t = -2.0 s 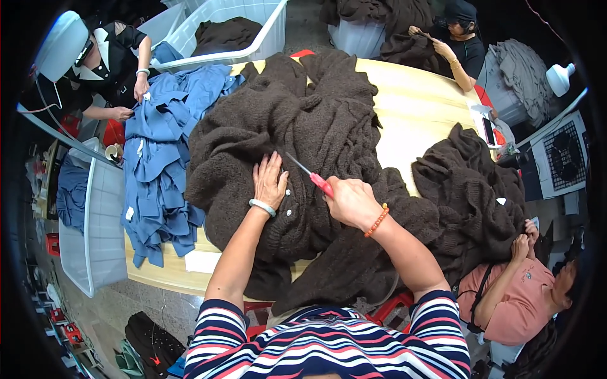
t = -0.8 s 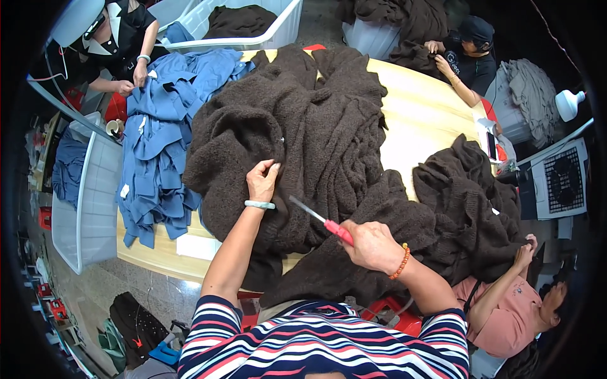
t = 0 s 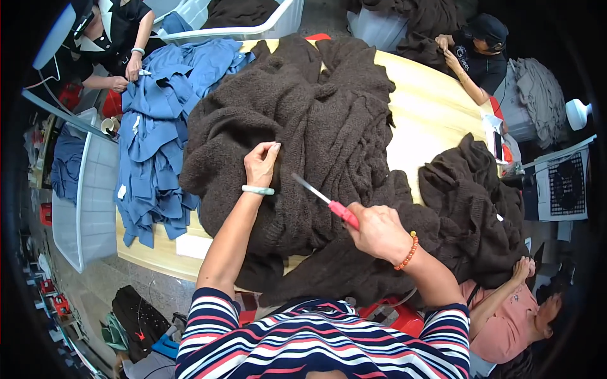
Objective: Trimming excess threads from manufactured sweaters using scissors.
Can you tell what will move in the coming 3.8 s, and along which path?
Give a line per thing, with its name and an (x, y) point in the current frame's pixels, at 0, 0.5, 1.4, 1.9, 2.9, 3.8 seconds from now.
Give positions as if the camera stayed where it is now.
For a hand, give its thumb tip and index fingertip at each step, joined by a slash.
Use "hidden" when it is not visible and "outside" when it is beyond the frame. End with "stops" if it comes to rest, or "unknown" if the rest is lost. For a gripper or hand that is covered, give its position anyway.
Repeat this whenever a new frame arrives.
red-handled air blow gun: (339, 209) (328, 242) (342, 199) (370, 207) (335, 202) (315, 155)
dark brown knit cardigan: (254, 153) (251, 160) (238, 180) (237, 171) (207, 143) (222, 178)
left hand: (277, 144)/(278, 144) (270, 179)/(275, 177) (212, 241)/(182, 234) (183, 168)/(184, 162) (184, 127)/(195, 114) (283, 230)/(282, 217)
right hand: (349, 223)/(353, 214) (344, 250)/(348, 243) (345, 215)/(342, 195) (372, 222)/(370, 206) (339, 216)/(334, 201) (317, 175)/(318, 166)

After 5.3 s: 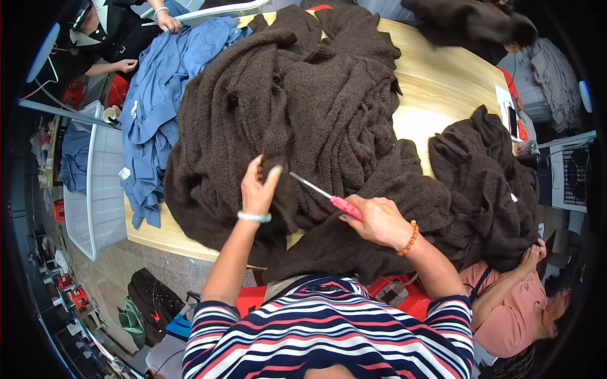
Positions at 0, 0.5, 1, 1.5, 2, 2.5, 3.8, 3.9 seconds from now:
red-handled air blow gun: (340, 204) (339, 244) (342, 245) (340, 234) (329, 238) hidden (360, 216) (359, 210)
dark brown knit cardigan: (237, 142) (236, 152) (231, 166) (225, 173) (213, 172) (213, 235) (327, 254) (327, 254)
left hand: (279, 169)/(265, 155) (281, 189)/(282, 183) (284, 202)/(285, 196) (212, 229)/(211, 231) (175, 226)/(170, 220) (128, 326)/(137, 333) (283, 212)/(275, 199) (295, 206)/(284, 187)
right hand: (344, 220)/(351, 210) (349, 255)/(355, 244) (349, 259)/(354, 247) (344, 245)/(345, 232) (336, 248)/(338, 239) (259, 229)/(255, 215) (370, 241)/(364, 216) (365, 231)/(361, 206)

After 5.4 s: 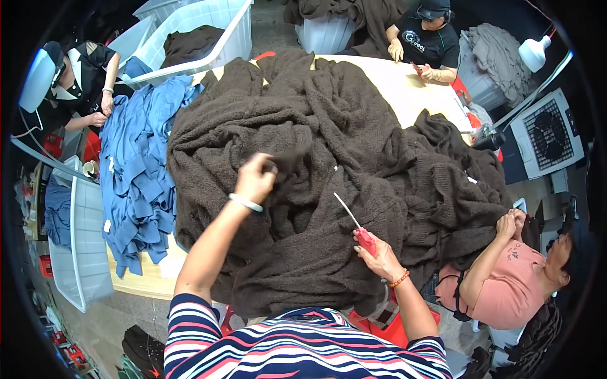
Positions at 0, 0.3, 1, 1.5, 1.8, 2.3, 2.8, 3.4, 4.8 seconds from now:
red-handled air blow gun: (364, 238) (326, 229) (282, 230) (298, 219) (287, 212) (279, 204) (312, 205) (290, 218) (314, 220)
dark brown knit cardigan: (261, 166) (249, 164) (243, 165) (245, 164) (248, 163) (246, 160) (247, 153) (250, 151) (240, 181)
left hand: (268, 172)/(270, 159) (232, 174)/(232, 165) (227, 191)/(228, 185) (232, 167)/(228, 159) (232, 172)/(232, 170) (234, 176)/(236, 173) (264, 146)/(266, 142) (254, 153)/(256, 156) (276, 215)/(278, 213)
right hand: (357, 247)/(358, 230) (327, 243)/(325, 222) (293, 241)/(292, 225) (303, 230)/(299, 214) (294, 224)/(294, 211) (285, 220)/(289, 209) (316, 218)/(316, 206) (301, 228)/(304, 220) (304, 243)/(306, 221)

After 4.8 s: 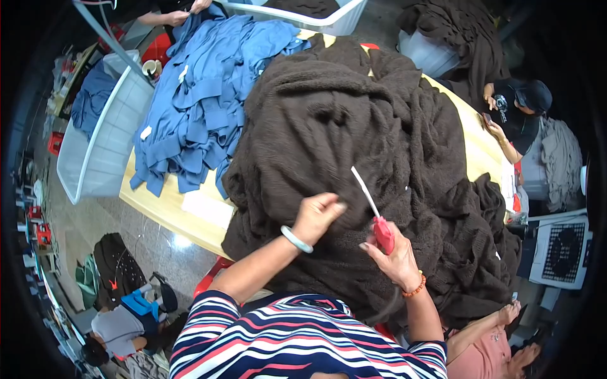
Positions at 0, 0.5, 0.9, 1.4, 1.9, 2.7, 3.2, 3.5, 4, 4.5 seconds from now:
red-handled air blow gun: (382, 230) (452, 223) (489, 262) (441, 351) (419, 265) (447, 249) (430, 300) (399, 318) (387, 304) (365, 311)
dark brown knit cardigan: (322, 156) (343, 169) (392, 177) (483, 231) (383, 244) (390, 245) (390, 240) (379, 242) (373, 245) (369, 246)
left hand: (345, 207)/(347, 205) (286, 207)/(296, 206) (342, 102)/(347, 99) (450, 233)/(474, 238) (313, 264)/(326, 230) (312, 263)/(328, 261) (383, 265)/(394, 259) (378, 259)/(385, 253) (342, 262)/(349, 248) (321, 266)/(329, 261)
right hand: (363, 246)/(374, 227) (420, 240)/(433, 216) (464, 270)/(482, 251) (412, 356)/(427, 334) (413, 272)/(418, 260) (435, 258)/(440, 247) (418, 306)/(427, 295) (392, 328)/(400, 322) (386, 317)/(393, 309) (371, 321)/(378, 312)

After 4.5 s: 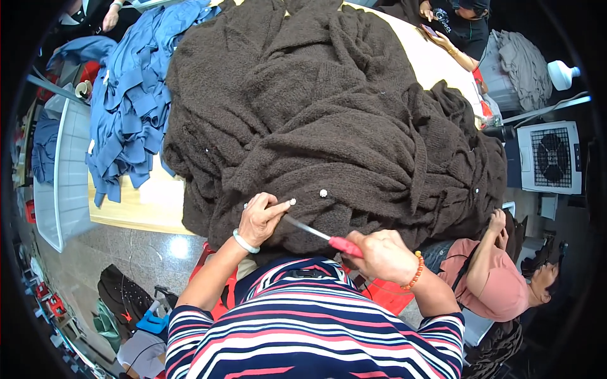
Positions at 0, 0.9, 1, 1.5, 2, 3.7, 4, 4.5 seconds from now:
red-handled air blow gun: (340, 244) (372, 234) (376, 234) (337, 236) (332, 144) (372, 178) (371, 176) (366, 169)
dark brown knit cardigan: (327, 175) (322, 175) (319, 175) (317, 173) (329, 172) (291, 204) stops
dark brown knit cardigan: (213, 85) (213, 85) (213, 85) (213, 85) (213, 85) (202, 75) (208, 78) (211, 68)
left hand: (280, 210)/(286, 201) (319, 192)/(323, 178) (317, 190)/(322, 179) (272, 192)/(268, 186) (282, 194)/(260, 165) (119, 139)/(118, 132) (169, 175)/(153, 163) (217, 85)/(211, 73)
right hand: (351, 255)/(356, 242) (377, 247)/(383, 239) (380, 248)/(387, 241) (351, 248)/(354, 238) (336, 162)/(338, 150) (372, 188)/(371, 175) (372, 184)/(371, 172) (365, 179)/(366, 160)

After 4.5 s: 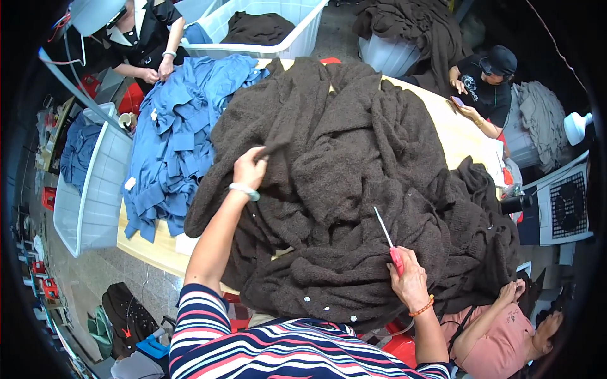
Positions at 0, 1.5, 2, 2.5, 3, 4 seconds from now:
red-handled air blow gun: (396, 257) (293, 182) (290, 187) (292, 174) (303, 158) (310, 152)
dark brown knit cardigan: (261, 137) (267, 138) (267, 134) (267, 129) (273, 130) (277, 129)
left hand: (267, 159)/(262, 146) (247, 159)/(243, 152) (248, 156)/(248, 148) (253, 150)/(255, 147) (269, 134)/(269, 132) (280, 131)/(280, 132)
right hand: (393, 265)/(397, 248) (296, 195)/(303, 188) (297, 197)/(303, 191) (294, 191)/(301, 183) (303, 172)/(312, 166) (309, 163)/(319, 161)

